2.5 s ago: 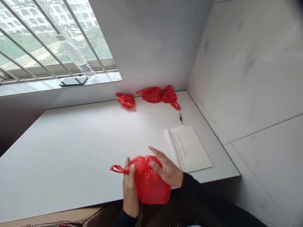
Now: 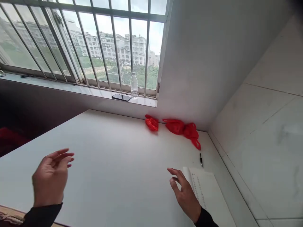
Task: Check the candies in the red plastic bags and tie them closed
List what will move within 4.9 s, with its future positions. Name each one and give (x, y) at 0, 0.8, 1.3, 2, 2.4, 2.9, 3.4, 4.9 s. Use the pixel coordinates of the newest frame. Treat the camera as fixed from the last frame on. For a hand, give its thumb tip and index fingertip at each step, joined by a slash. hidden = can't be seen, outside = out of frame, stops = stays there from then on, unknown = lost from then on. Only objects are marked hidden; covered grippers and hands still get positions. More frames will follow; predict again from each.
red plastic bag: (152, 124) (152, 124) (150, 130) (148, 184) (152, 185) (150, 183) (148, 185) (164, 193)
left hand: (75, 153)/(74, 146) (123, 155)/(125, 151) (125, 154)/(127, 151) (145, 163)/(142, 170) (151, 172)/(153, 175) (147, 164)/(146, 166) (146, 164)/(148, 165) (173, 170)/(173, 165)
right hand: (172, 178)/(168, 170) (151, 145)/(152, 140) (147, 146)/(148, 142) (165, 187)/(162, 176) (168, 183)/(166, 182) (168, 175)/(167, 177) (167, 178)/(168, 179) (186, 172)/(182, 183)

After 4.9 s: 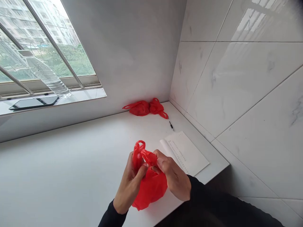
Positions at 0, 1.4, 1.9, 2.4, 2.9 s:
red plastic bag: (150, 183) (148, 183) (153, 178) (142, 159) (140, 160)
left hand: (146, 162)/(146, 155) (141, 163)/(144, 158) (143, 161)/(148, 150) (123, 150)/(129, 155) (123, 149)/(125, 161)
right hand: (157, 157)/(156, 171) (153, 155)/(147, 152) (154, 152)/(154, 156) (168, 151)/(168, 155) (157, 165)/(154, 166)

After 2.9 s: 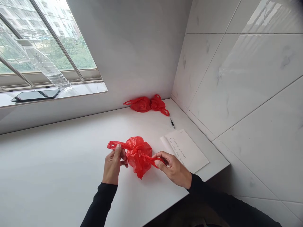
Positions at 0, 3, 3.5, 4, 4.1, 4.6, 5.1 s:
red plastic bag: (158, 103) (158, 103) (156, 100) (152, 124) (148, 136) (156, 167) (164, 173)
right hand: (156, 161)/(153, 162) (156, 149)/(150, 145) (157, 108)/(158, 106) (154, 142)/(149, 134) (154, 160)/(146, 149) (163, 175)/(156, 164) (170, 171)/(170, 169)

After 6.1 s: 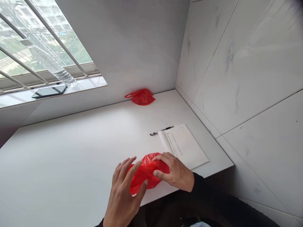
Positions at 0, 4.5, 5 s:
red plastic bag: (148, 172) (117, 223) (135, 207)
left hand: (139, 178)/(140, 164) (117, 195)/(119, 176) (134, 215)/(135, 191)

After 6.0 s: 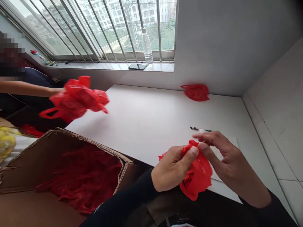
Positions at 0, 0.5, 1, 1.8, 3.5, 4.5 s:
red plastic bag: (194, 170) (186, 165) (188, 163) (175, 148) (45, 184) hidden
left hand: (200, 146)/(194, 167) (195, 148)/(193, 151) (169, 155)/(187, 146) (158, 146)/(161, 150) (44, 174)/(39, 174) unknown
right hand: (204, 146)/(197, 139) (203, 159)/(199, 162) (186, 148)/(179, 147) (202, 153)/(200, 155) unknown

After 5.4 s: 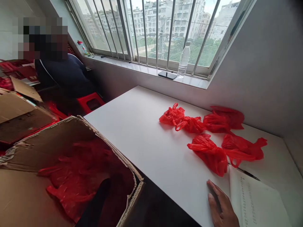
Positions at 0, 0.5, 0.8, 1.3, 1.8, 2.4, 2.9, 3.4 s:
red plastic bag: (211, 154) (211, 154) (205, 144) (203, 138) (205, 124) (209, 126) stops
red plastic bag: (241, 149) (241, 149) (241, 149) (237, 136) (242, 135) (240, 159) (220, 166) (224, 174)
right hand: (208, 195)/(207, 181) (224, 159)/(231, 150) (214, 153)/(210, 145) (247, 145)/(246, 135) (244, 166)/(249, 155) (257, 153)/(250, 153) (235, 173)/(235, 162) (265, 184)/(260, 185)

